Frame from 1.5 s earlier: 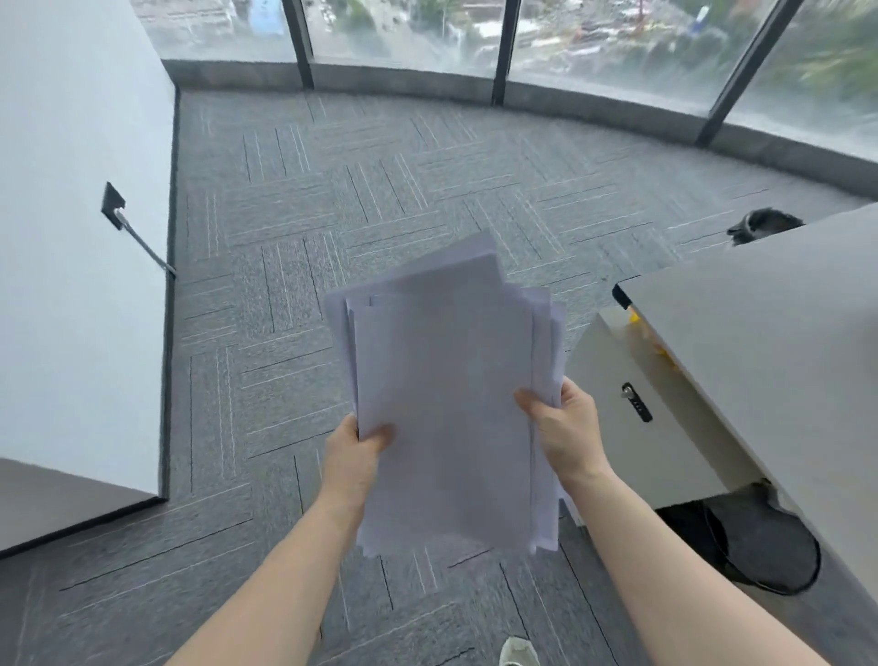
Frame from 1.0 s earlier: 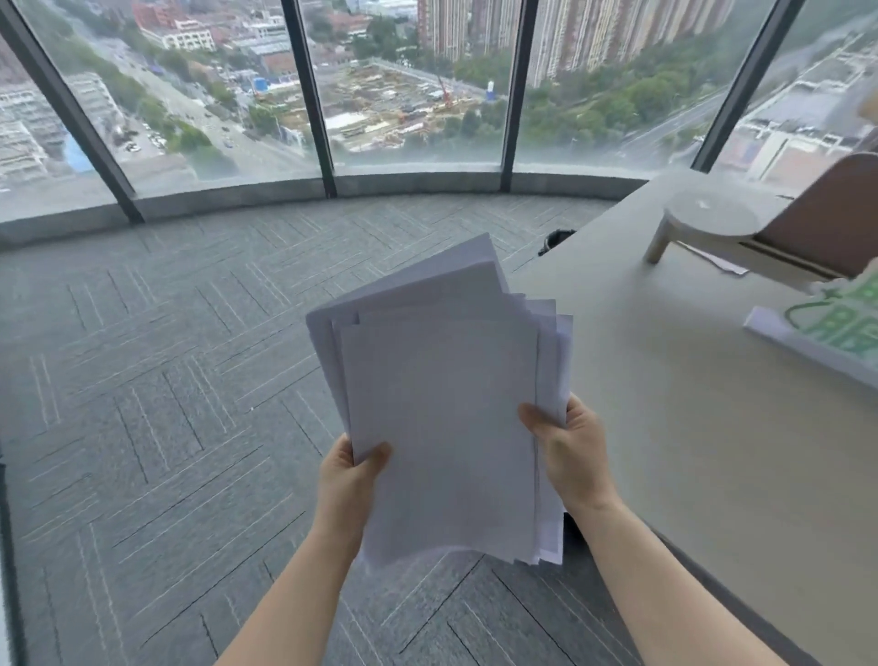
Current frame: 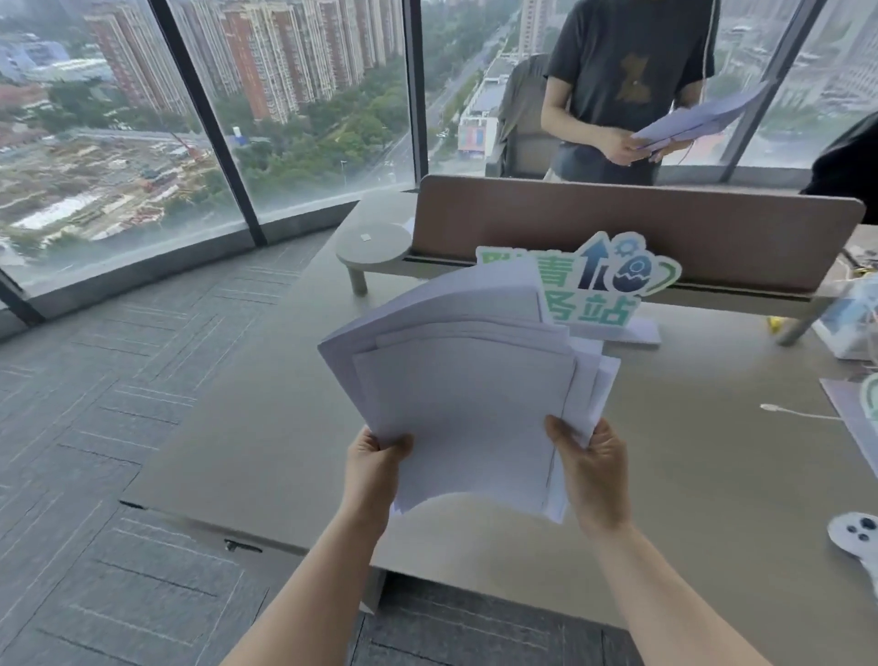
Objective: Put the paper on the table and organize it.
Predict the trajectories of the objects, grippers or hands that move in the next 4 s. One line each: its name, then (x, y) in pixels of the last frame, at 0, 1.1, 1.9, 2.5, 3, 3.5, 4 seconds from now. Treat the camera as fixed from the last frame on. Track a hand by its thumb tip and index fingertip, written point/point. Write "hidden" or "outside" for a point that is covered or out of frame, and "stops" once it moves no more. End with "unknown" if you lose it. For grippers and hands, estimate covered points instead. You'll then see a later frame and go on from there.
stack of white paper: (469, 395) (505, 441) (510, 432) (478, 402) (478, 438) (478, 440) (482, 419)
left hand: (416, 446)/(412, 428) (429, 443)/(440, 416) (452, 429)/(454, 426) (455, 374)/(460, 374) (452, 416)/(459, 403) (409, 404)/(390, 364) (416, 411)/(413, 395)
right hand: (548, 422)/(546, 409) (564, 444)/(578, 423) (554, 463)/(552, 453) (561, 422)/(592, 376) (547, 464)/(544, 450) (551, 462)/(551, 451) (557, 443)/(556, 428)

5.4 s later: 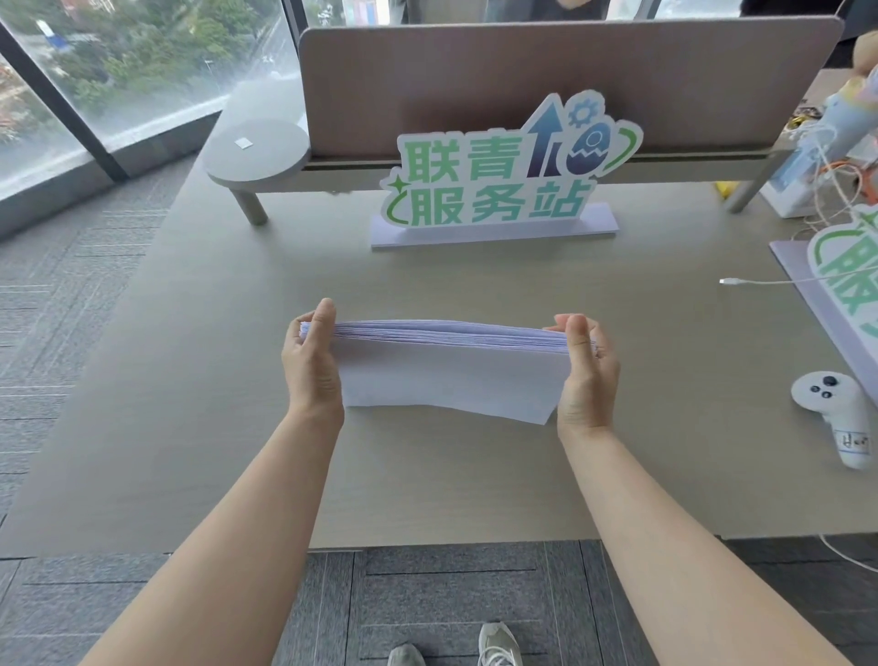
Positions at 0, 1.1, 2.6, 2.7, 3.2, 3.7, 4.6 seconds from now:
stack of white paper: (447, 368) (443, 358) (338, 352) (329, 347) (275, 342) (213, 344) (220, 335)
left hand: (328, 301)/(330, 320) (362, 371)/(359, 352) (304, 419)/(287, 400) (295, 415)/(280, 396) (171, 385)/(174, 375) (137, 379)/(148, 372) (148, 366)/(161, 360)
right hand: (574, 313)/(556, 322) (528, 380)/(524, 370) (420, 339)/(412, 338) (409, 340)/(402, 346) (348, 315)/(346, 325) (286, 307)/(274, 313) (291, 301)/(290, 308)

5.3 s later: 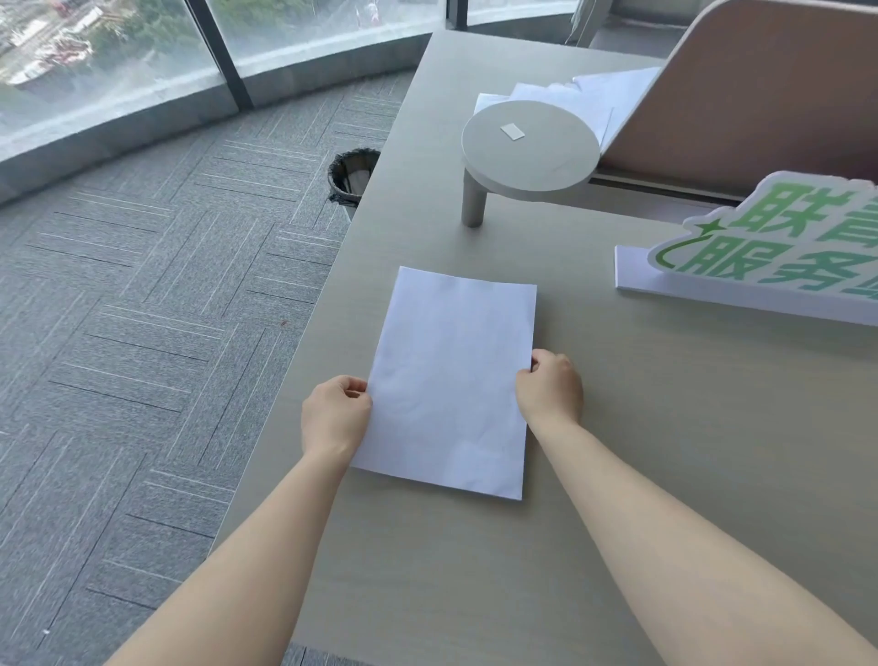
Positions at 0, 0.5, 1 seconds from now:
right hand: (537, 378)/(529, 381) (531, 378)/(534, 372) (538, 399)/(537, 398)

